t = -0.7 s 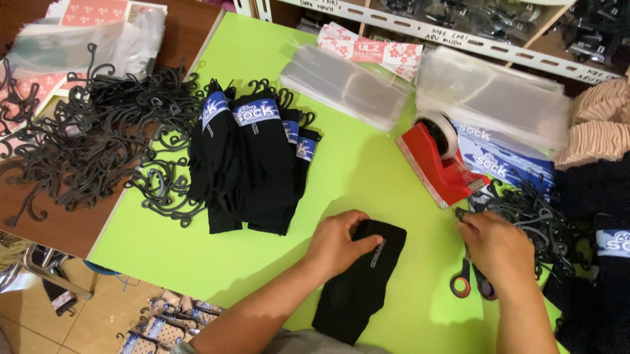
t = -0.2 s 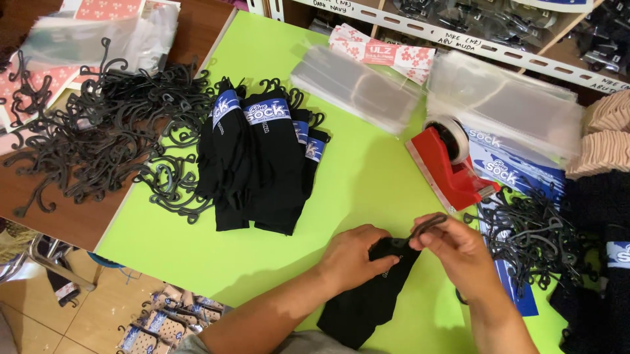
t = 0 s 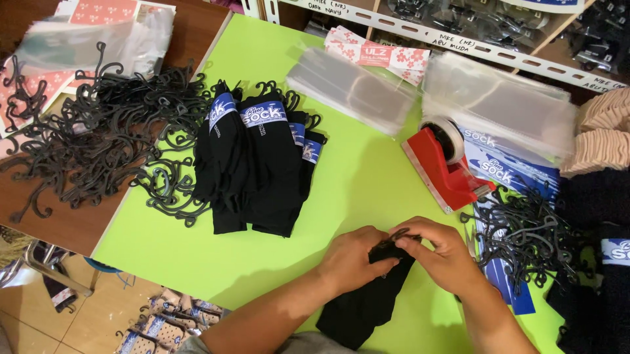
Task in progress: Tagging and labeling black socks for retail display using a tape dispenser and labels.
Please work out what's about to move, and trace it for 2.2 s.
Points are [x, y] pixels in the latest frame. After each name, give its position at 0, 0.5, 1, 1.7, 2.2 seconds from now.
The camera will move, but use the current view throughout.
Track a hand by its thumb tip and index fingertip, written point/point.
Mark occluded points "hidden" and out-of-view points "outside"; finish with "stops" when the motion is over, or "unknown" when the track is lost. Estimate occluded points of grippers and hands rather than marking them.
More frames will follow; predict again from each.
black sock pair: [367, 293] [368, 273] stops
black plastic hanger hook: [396, 237] [394, 206] stops
blue and white sock label: [507, 175] [507, 175] [507, 175] [534, 154] [385, 242]
left hand: [394, 261]/[389, 239] [366, 234]/[363, 199] [381, 279]/[388, 243] [345, 223]/[350, 215] [346, 225]/[350, 204]
right hand: [399, 241]/[392, 238] [441, 250]/[439, 232] [525, 200]/[514, 190] [547, 151]/[547, 146] [413, 244]/[410, 238]

